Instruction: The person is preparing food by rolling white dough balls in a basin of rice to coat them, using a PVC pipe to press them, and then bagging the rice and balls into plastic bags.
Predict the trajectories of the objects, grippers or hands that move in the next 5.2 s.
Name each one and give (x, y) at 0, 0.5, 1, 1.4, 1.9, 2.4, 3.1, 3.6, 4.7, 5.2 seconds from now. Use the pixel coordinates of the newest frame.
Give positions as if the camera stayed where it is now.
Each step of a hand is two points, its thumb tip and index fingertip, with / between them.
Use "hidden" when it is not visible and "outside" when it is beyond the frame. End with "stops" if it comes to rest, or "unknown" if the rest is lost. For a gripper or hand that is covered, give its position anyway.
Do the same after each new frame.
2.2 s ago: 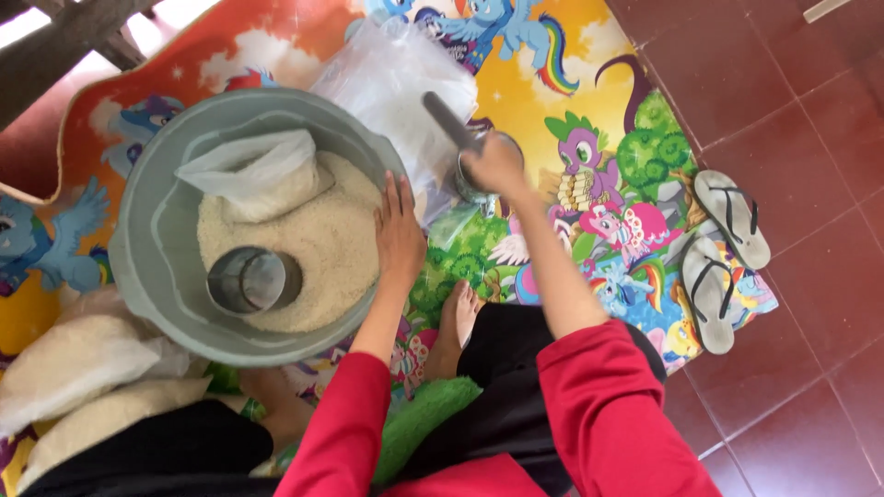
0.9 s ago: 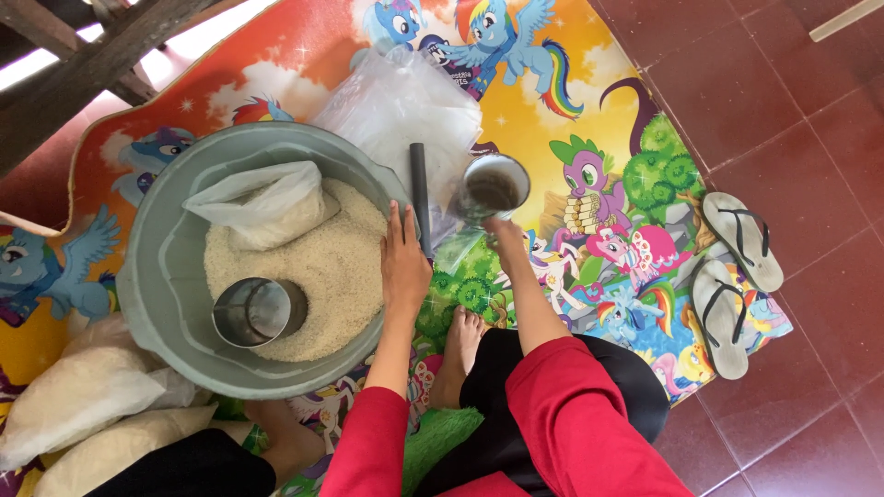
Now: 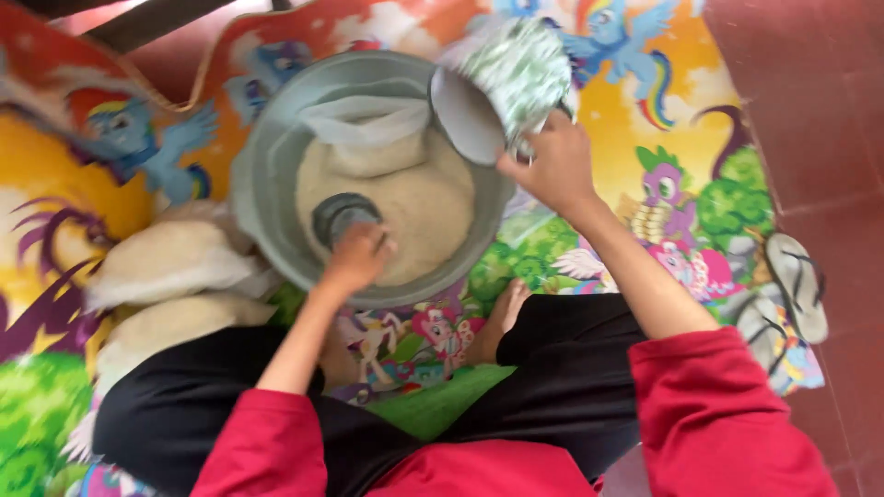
green and white marbled enamel mug: (500, 86) (408, 156) (408, 189) (411, 196) (416, 207) (385, 158) (358, 141) (326, 138) (302, 110) (297, 110)
left hand: (392, 246)/(386, 232) (303, 242)/(280, 229) (326, 243)/(305, 229) (326, 242)/(303, 229) (324, 247)/(300, 216) (342, 239)/(319, 201) (270, 133)/(276, 130) (268, 123)/(286, 126) (244, 132)/(265, 102) (235, 137)/(255, 90)
right hand: (493, 157)/(522, 148) (434, 187)/(439, 201) (421, 221)/(429, 215) (425, 239)/(445, 219) (437, 201)/(466, 199) (423, 174)/(446, 176) (400, 181)/(428, 183) (383, 190)/(412, 193) (378, 185)/(394, 181) (374, 185)/(389, 181)

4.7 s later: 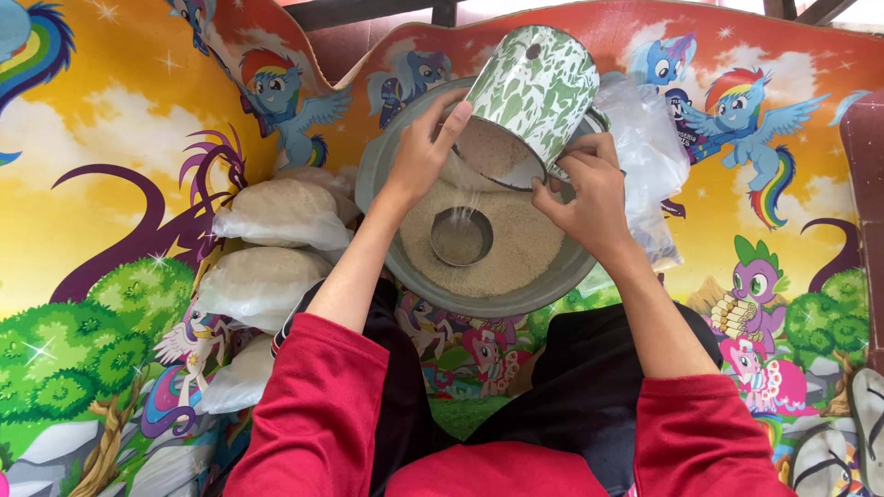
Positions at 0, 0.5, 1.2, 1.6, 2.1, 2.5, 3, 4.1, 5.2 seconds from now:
left hand: (464, 112)/(468, 95) (464, 113)/(470, 83) (456, 117)/(464, 79) (455, 119)/(463, 80) (454, 121)/(463, 78) (454, 124)/(463, 77) (453, 123)/(462, 73) (451, 130)/(460, 70) (448, 134)/(458, 69)

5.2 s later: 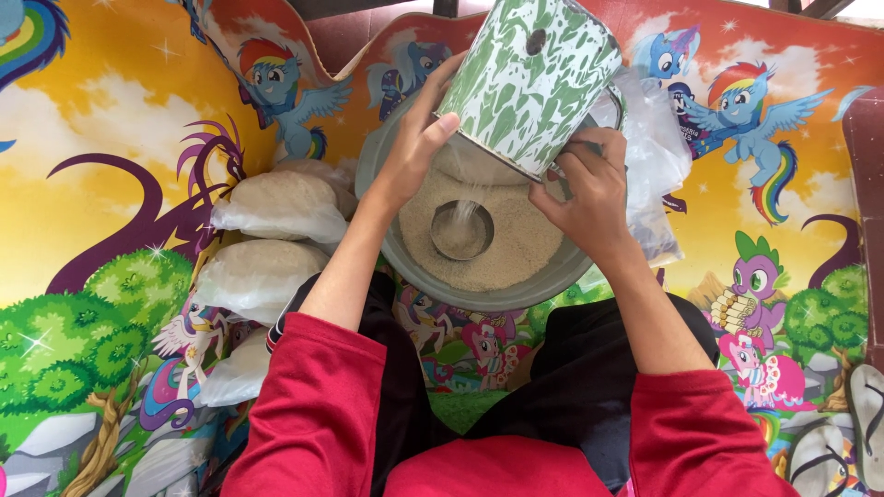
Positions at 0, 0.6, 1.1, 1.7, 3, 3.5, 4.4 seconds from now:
green and white marbled enamel mug: (530, 86) (527, 86) (524, 89) (529, 118) (543, 202) (545, 210) (547, 163)
left hand: (454, 124)/(465, 57) (453, 130)/(464, 54) (451, 146)/(466, 53) (466, 168)/(478, 76) (446, 192)/(439, 168) (449, 192)/(438, 171) (439, 147)/(433, 138)
right hand: (541, 179)/(555, 179) (541, 178)/(551, 171) (537, 175)/(549, 164) (531, 181)/(545, 163) (548, 235)/(545, 243) (540, 247)/(555, 242) (572, 200)/(584, 210)

